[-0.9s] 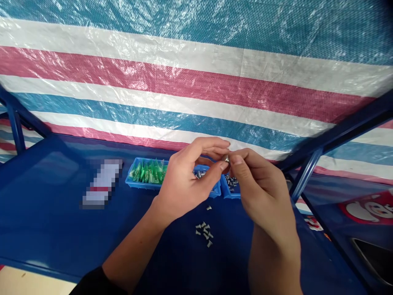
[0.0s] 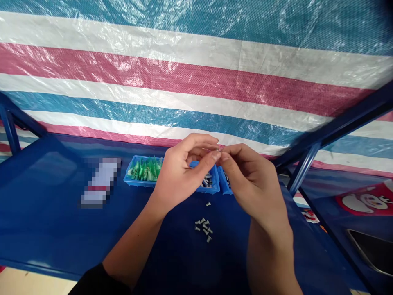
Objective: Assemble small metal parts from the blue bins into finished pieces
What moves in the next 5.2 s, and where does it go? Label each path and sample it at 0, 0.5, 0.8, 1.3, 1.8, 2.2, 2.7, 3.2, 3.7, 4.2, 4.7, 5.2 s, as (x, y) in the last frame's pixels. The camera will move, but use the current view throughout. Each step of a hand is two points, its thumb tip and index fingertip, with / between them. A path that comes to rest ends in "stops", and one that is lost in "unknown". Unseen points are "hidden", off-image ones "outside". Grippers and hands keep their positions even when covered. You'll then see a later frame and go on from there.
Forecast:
small silver screw: (219, 151) (216, 150) (217, 152) (220, 151) (222, 152) (225, 153) (219, 157) (217, 150) (225, 154) (226, 158) (219, 153) (221, 153)
left hand: (221, 153)/(220, 146) (220, 152)/(216, 150) (220, 157)/(222, 151) (221, 148)/(219, 161) (222, 155)/(226, 150) (226, 152)/(220, 152) (216, 150)/(219, 148) (218, 148)/(220, 165) (222, 159)/(225, 154) (229, 164)/(231, 155) (219, 150)/(219, 167) (217, 154)/(214, 166)
right hand: (219, 154)/(216, 161) (225, 149)/(219, 155) (220, 152)/(214, 162) (221, 154)/(220, 153) (227, 149)/(223, 163) (221, 157)/(220, 155) (221, 148)/(221, 151) (218, 154)/(220, 148) (232, 150)/(228, 166) (230, 154)/(228, 167) (221, 153)/(220, 163) (225, 150)/(226, 164)

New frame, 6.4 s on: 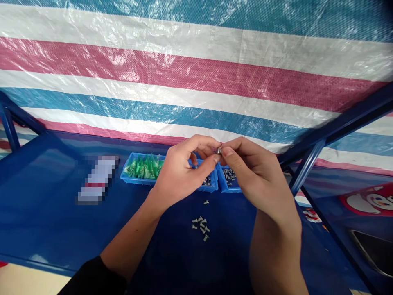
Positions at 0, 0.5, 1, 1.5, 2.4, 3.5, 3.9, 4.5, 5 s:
small silver screw: (206, 202) (206, 202) (206, 202) (206, 202) (206, 202) (206, 202) (206, 202) (206, 202) (210, 225)
small silver screw: (195, 227) (195, 227) (195, 227) (195, 227) (195, 227) (195, 227) (195, 227) (195, 227) (187, 213)
left hand: (216, 156)/(221, 146) (217, 150)/(217, 152) (218, 150)/(218, 148) (218, 151)/(215, 152) (217, 153)/(218, 144) (208, 204)/(210, 200) (198, 198)/(204, 194) (195, 228)/(197, 216) (183, 212)/(185, 213)
right hand: (223, 149)/(220, 160) (216, 153)/(216, 150) (220, 151)/(219, 153) (217, 155)/(217, 154) (219, 157)/(218, 154) (250, 176)/(252, 169) (221, 195)/(218, 193) (215, 222)/(209, 213) (213, 229)/(211, 225)

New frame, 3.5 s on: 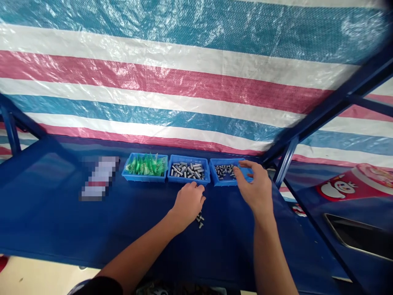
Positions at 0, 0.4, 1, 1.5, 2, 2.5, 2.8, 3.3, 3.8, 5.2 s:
small silver screw: (200, 195) (200, 195) (200, 195) (205, 215) (203, 204) (205, 147) (200, 139) (210, 142) (205, 141) (203, 146)
small silver screw: (190, 216) (190, 216) (190, 216) (183, 205) (183, 195) (183, 185) stops
left hand: (202, 196)/(204, 194) (192, 191)/(198, 188) (191, 218)/(193, 207) (180, 205)/(181, 205) (183, 194)/(184, 188) (203, 145)/(201, 152) (198, 136)/(196, 142) (208, 146)/(209, 132) (205, 140)/(207, 146) (205, 145)/(202, 154)
right hand: (235, 168)/(237, 163) (212, 185)/(209, 185) (208, 211)/(203, 204) (207, 218)/(205, 214) (205, 203)/(205, 204) (205, 149)/(204, 148) (202, 139)/(215, 142) (212, 138)/(210, 145) (205, 144)/(205, 141) (206, 149)/(205, 148)

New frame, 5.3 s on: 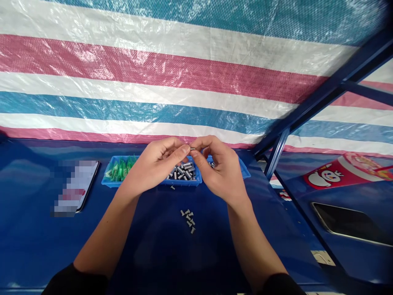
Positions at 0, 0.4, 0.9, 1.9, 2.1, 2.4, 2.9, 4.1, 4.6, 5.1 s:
small silver screw: (173, 188) (173, 188) (173, 188) (173, 188) (173, 188) (173, 188) (173, 188) (172, 187) (183, 192) (194, 203)
left hand: (193, 147)/(188, 160) (189, 155)/(190, 150) (189, 152)/(188, 157) (188, 154)/(188, 162) (187, 154)/(188, 157) (191, 151)/(189, 161) (189, 155)/(192, 146) (173, 190)/(169, 188) (182, 194)/(181, 191) (191, 206)/(194, 205)
right hand: (194, 151)/(191, 151) (196, 145)/(193, 155) (195, 152)/(193, 151) (195, 156)/(193, 151) (194, 149)/(194, 154) (196, 152)/(194, 153) (196, 152)/(198, 154) (220, 187)/(218, 187) (205, 193)/(201, 193) (193, 203)/(189, 209)

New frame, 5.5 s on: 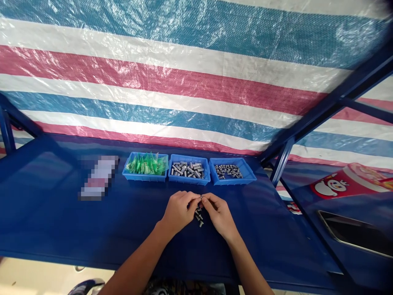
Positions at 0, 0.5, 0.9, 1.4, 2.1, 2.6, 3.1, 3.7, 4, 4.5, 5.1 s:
left hand: (197, 198)/(200, 201) (195, 195)/(196, 196) (197, 196)/(197, 194) (199, 199)/(200, 194) (198, 198)/(201, 195) (198, 194)/(196, 206) (201, 201)/(204, 197) (199, 198)/(199, 197) (199, 200)/(202, 196) (198, 199)/(200, 196) (200, 198)/(201, 201)

